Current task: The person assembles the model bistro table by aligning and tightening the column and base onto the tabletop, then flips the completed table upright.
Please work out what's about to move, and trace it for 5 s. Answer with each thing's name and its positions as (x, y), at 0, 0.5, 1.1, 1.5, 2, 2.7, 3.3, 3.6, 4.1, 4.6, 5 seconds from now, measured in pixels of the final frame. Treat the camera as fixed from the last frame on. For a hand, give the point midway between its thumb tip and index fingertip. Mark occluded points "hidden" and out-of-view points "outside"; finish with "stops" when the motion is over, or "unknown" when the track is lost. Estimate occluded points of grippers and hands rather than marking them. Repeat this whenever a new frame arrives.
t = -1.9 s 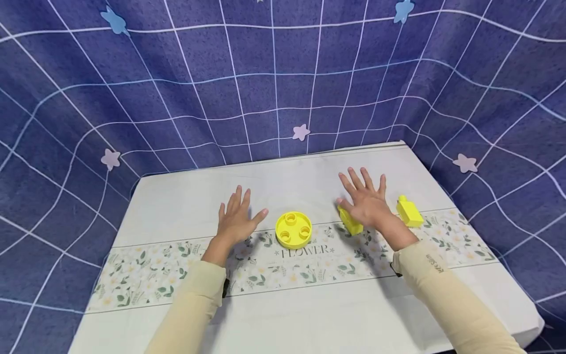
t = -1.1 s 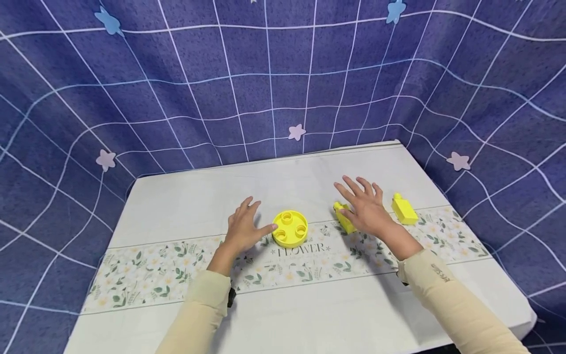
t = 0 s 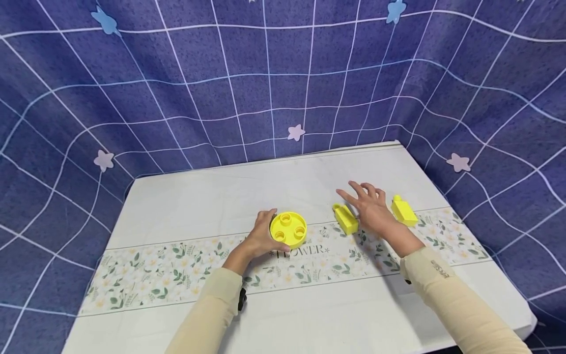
yellow square table leg: (346, 218) (346, 218) (343, 220) (341, 224) (330, 213) (312, 210) (303, 218) (301, 220) (299, 220) (296, 219) (300, 218)
right hand: (345, 202) (344, 205) (338, 217) (334, 224) (322, 214) (307, 208) (299, 216) (297, 220) (293, 222) (289, 212) (294, 211)

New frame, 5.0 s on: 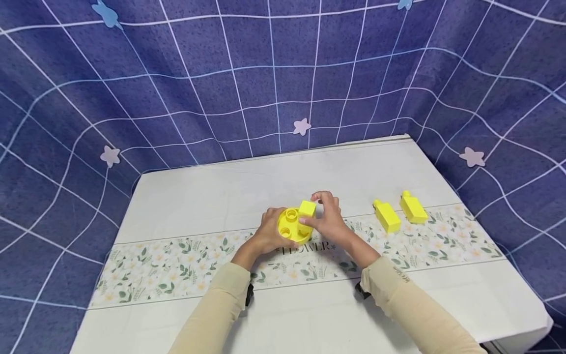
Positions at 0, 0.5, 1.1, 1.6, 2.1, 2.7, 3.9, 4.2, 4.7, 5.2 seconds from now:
right hand: (299, 208) (302, 215) (302, 220) (292, 223) (295, 223) (288, 211) (304, 216) (302, 217) (305, 219) (307, 215)

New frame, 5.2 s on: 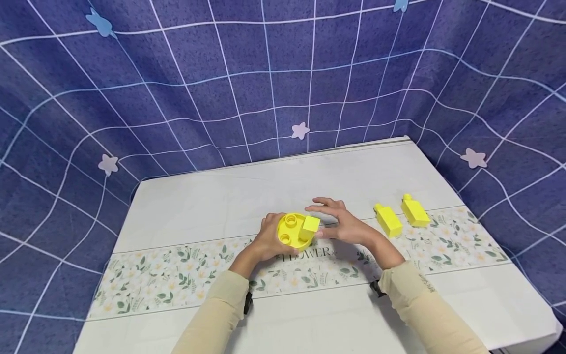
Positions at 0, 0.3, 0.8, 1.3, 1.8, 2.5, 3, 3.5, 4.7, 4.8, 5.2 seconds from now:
round yellow tabletop with three sockets: (294, 231) (296, 230) (301, 229) (303, 229) (306, 229) stops
yellow square table leg: (388, 220) (388, 220) (388, 220) (388, 220) (388, 220) (385, 222) (379, 226) (363, 213) (318, 214) (316, 215) (314, 211)
left hand: (288, 232) (289, 231) (293, 228) (296, 229) stops
right hand: (306, 221) (326, 212) (363, 206) (381, 203) (393, 207) (379, 216) (372, 228) (353, 215) (311, 212) stops

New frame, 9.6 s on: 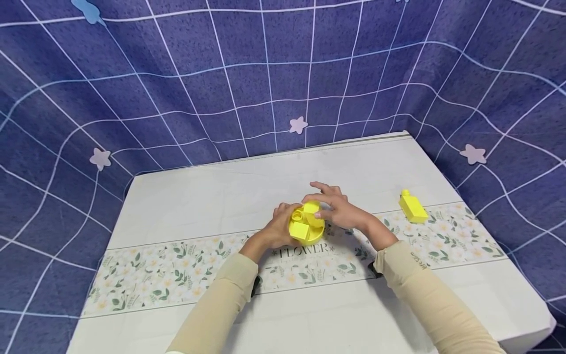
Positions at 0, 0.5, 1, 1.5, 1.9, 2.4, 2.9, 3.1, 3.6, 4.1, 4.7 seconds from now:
yellow square table leg: (312, 213) (315, 211) (317, 212) (319, 210) (320, 210) (322, 213) (322, 213) (321, 213) (324, 214) stops
right hand: (303, 209) (306, 202) (306, 205) (310, 201) (314, 202) (316, 207) (321, 204) (339, 195) (396, 190) (415, 197) (410, 207)

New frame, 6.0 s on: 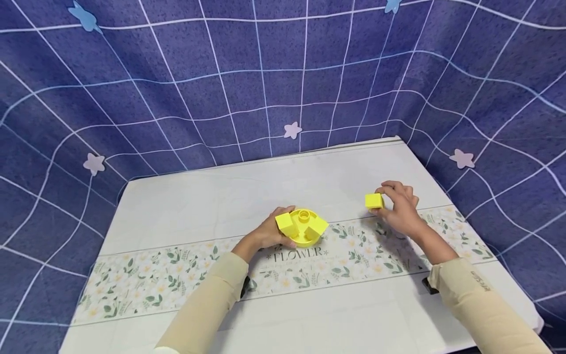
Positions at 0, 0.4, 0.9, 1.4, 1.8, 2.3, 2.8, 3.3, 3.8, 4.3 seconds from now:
yellow square table leg: (287, 224) (287, 223) (289, 222) (290, 222) (294, 218) (295, 218) stops
yellow square table leg: (375, 203) (369, 199) (362, 198) (357, 199) (350, 199) (345, 198) (334, 200) (327, 205) (324, 209) (321, 212)
right hand: (368, 203) (363, 199) (357, 198) (351, 197) (345, 197) (338, 196) (328, 197) (321, 201) (317, 207) (318, 215)

